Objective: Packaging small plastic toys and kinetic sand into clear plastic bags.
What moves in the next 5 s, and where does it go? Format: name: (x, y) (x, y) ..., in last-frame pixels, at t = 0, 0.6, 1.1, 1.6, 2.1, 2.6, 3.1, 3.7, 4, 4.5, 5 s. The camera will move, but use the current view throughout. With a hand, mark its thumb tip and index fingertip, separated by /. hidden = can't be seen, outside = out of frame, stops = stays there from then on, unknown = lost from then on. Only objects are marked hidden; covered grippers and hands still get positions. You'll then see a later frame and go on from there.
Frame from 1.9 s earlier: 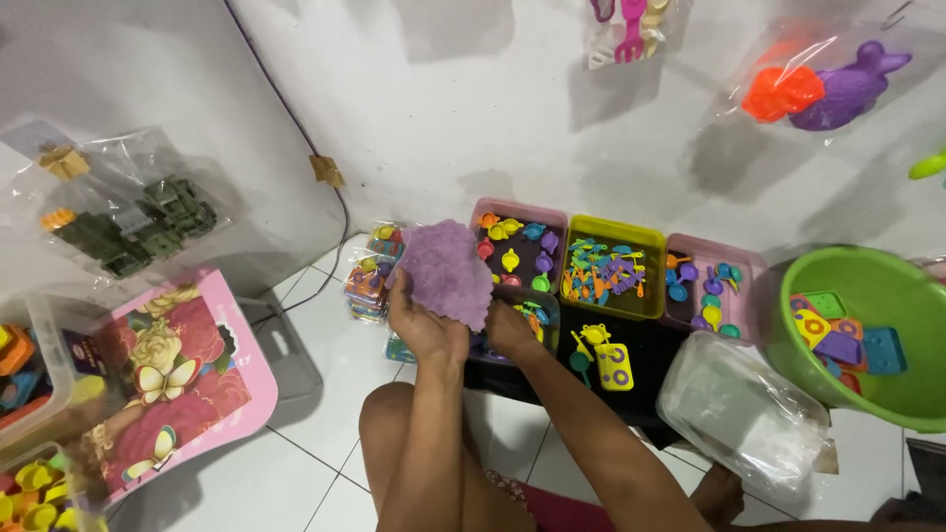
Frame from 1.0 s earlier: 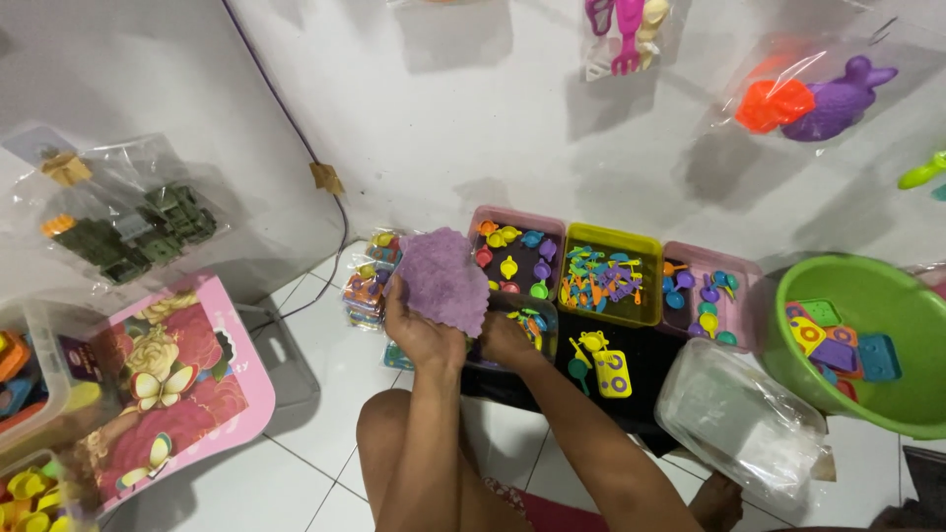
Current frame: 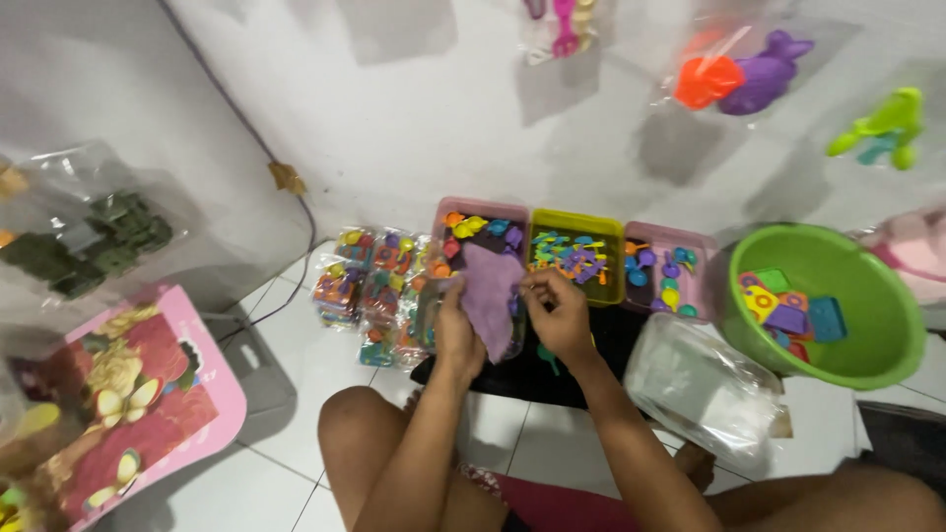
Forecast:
purple cloth: (489, 297) (615, 407) (616, 445) (612, 440) (610, 440) (608, 434) (602, 430) (603, 433) (605, 437) (599, 428) (599, 421)
left hand: (457, 275)/(471, 272) (598, 382)/(613, 381) (593, 423)/(610, 418) (597, 420)/(610, 415) (589, 420)/(604, 410) (589, 407)/(600, 405) (582, 406)/(589, 407) (586, 406)/(593, 407) (589, 410)/(599, 413) (578, 401)/(592, 405) (580, 404)/(593, 401)
right hand: (526, 292)/(522, 285) (624, 420)/(615, 404) (641, 462)/(638, 453) (642, 453)/(635, 445) (629, 457)/(620, 447) (646, 434)/(631, 432) (627, 454)/(621, 460) (632, 450)/(624, 454) (642, 443)/(631, 449) (621, 455)/(609, 456) (633, 443)/(622, 441)

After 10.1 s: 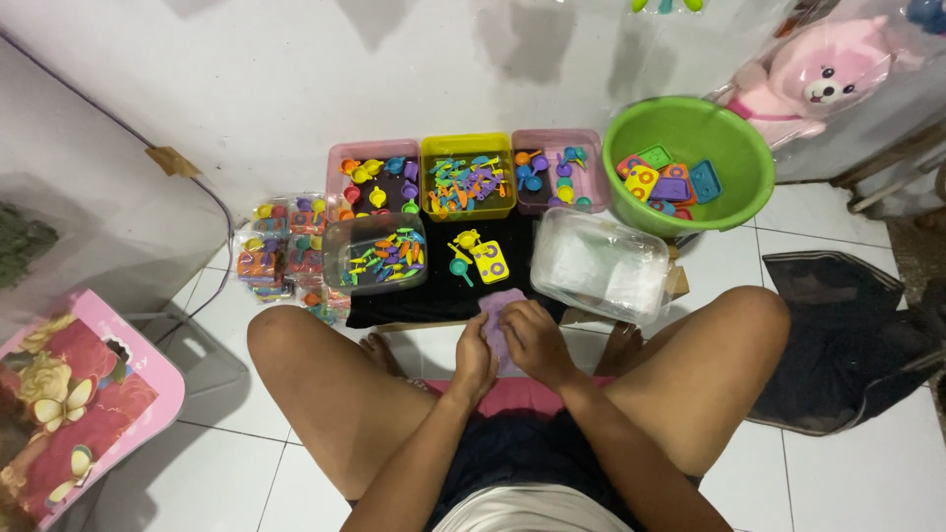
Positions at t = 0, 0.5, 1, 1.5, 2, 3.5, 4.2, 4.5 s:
purple cloth: (498, 325) (498, 322) (494, 321) (500, 328) (500, 326) (270, 196) stops
left hand: (480, 314)/(490, 314) (475, 309)/(490, 311) (470, 309)/(486, 308) (476, 313)/(492, 315) (476, 313)/(491, 315) (208, 208)/(224, 184) stops
right hand: (504, 326)/(502, 329) (499, 327)/(498, 332) (504, 324)/(505, 328) (507, 323)/(504, 330) (500, 330)/(500, 336) (380, 257)/(378, 257) (368, 254)/(373, 252) (390, 269)/(389, 263)

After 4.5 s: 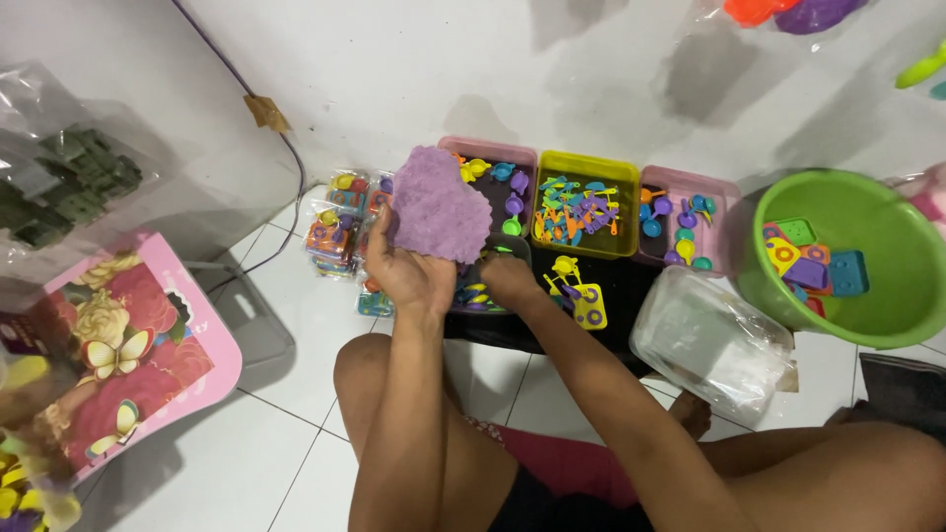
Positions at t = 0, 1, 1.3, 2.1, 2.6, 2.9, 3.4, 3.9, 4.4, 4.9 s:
purple cloth: (438, 207) (441, 216) (459, 228) (620, 358) (618, 404) (605, 402) (609, 397) (615, 394) stops
small teal toy utensil: hidden (478, 267) (509, 257) (637, 355) (644, 412) (639, 411) (637, 404) (643, 393) (630, 400) (626, 401)
left hand: (381, 208)/(396, 189) (386, 205)/(403, 188) (415, 213)/(431, 203) (632, 345)/(628, 355) (609, 367)/(612, 375) (599, 361)/(604, 370) stops
right hand: (491, 282)/(491, 275) (480, 279)/(475, 261) (508, 263)/(508, 249) (636, 365)/(642, 356) (652, 419)/(639, 419) (642, 420)/(631, 418) (641, 409)/(631, 404) (650, 402)/(641, 400) (637, 405)/(629, 407) (636, 409)/(624, 407)

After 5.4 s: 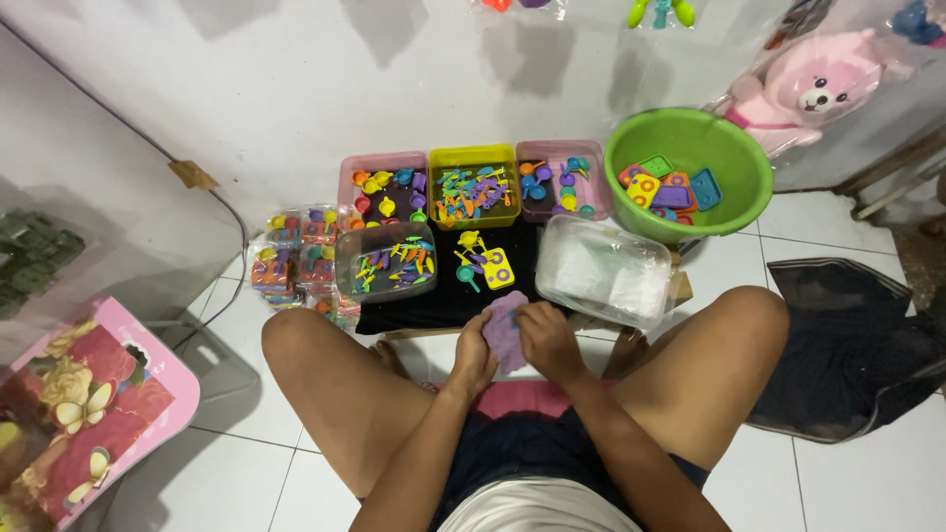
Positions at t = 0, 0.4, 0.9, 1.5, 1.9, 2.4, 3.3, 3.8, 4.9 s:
purple cloth: (504, 330) (504, 331) (511, 336) (509, 325) (511, 324) (507, 323) (387, 235) (378, 247) (391, 262)
small teal toy utensil: (514, 316) (513, 317) (513, 321) (502, 330) (503, 328) (511, 321) (483, 276) hidden hidden
left hand: (490, 306)/(497, 313) (489, 308)/(498, 312) (496, 311)/(508, 317) (484, 312)/(502, 316) (481, 310)/(499, 312) (482, 322)/(493, 327) (394, 247)/(393, 257) (408, 241)/(403, 254) (474, 254)/(483, 236)
right hand: (520, 320)/(513, 324) (519, 321)/(512, 324) (521, 322)/(513, 324) (510, 332)/(503, 335) (510, 334)/(503, 335) (518, 326)/(512, 331) (490, 283)/(491, 275) (536, 242)/(535, 236) (503, 278)/(501, 268)

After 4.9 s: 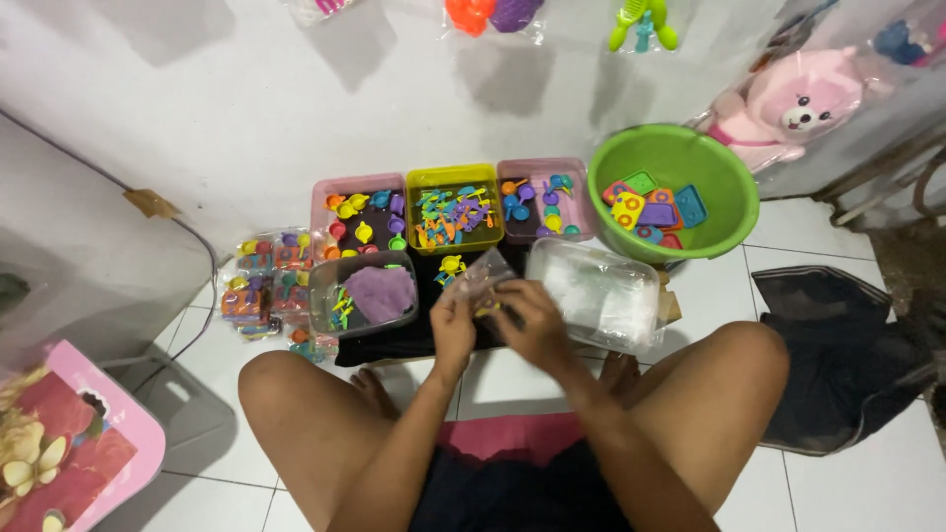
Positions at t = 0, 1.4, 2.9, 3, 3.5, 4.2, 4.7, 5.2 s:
clear plastic bag: (482, 284) (431, 301) (411, 276) (410, 277) (421, 296) (477, 310) (525, 357) (519, 363)
yellow toy stove: (487, 293) (487, 293) (477, 286) (477, 286) (483, 278) (562, 277) (545, 310) (529, 322)
left hand: (463, 286)/(472, 266) (408, 286)/(419, 273) (399, 273)/(405, 266) (399, 272)/(408, 267) (402, 278)/(410, 271) (464, 308)/(471, 305) (517, 357)/(521, 358) (515, 355)/(520, 355)
right hand: (494, 311)/(492, 300) (701, 312)/(725, 322) (475, 305)/(492, 262) (473, 308)/(493, 263) (488, 297)/(499, 262) (563, 285)/(588, 259) (545, 310)/(559, 281) (531, 318)/(543, 291)

